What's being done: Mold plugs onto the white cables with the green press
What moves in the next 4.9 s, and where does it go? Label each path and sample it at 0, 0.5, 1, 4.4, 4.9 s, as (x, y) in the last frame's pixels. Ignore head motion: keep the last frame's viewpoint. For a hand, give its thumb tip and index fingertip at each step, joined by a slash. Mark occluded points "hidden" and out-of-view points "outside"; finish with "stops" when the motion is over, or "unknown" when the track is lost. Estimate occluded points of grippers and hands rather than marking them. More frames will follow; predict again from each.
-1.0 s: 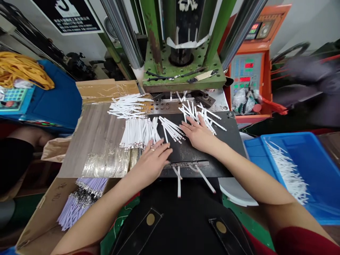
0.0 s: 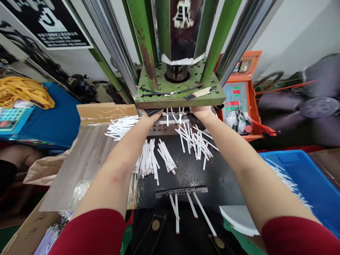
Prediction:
slotted metal cable holder bar: (175, 122) (207, 164) (206, 173) (204, 175) (204, 175)
small bunch of white cables: (175, 115) (203, 148) (225, 166) hidden hidden
right hand: (189, 99)/(184, 96) (198, 155)/(195, 146) (229, 150)/(221, 156) (223, 195)/(220, 198) (219, 204)/(218, 206)

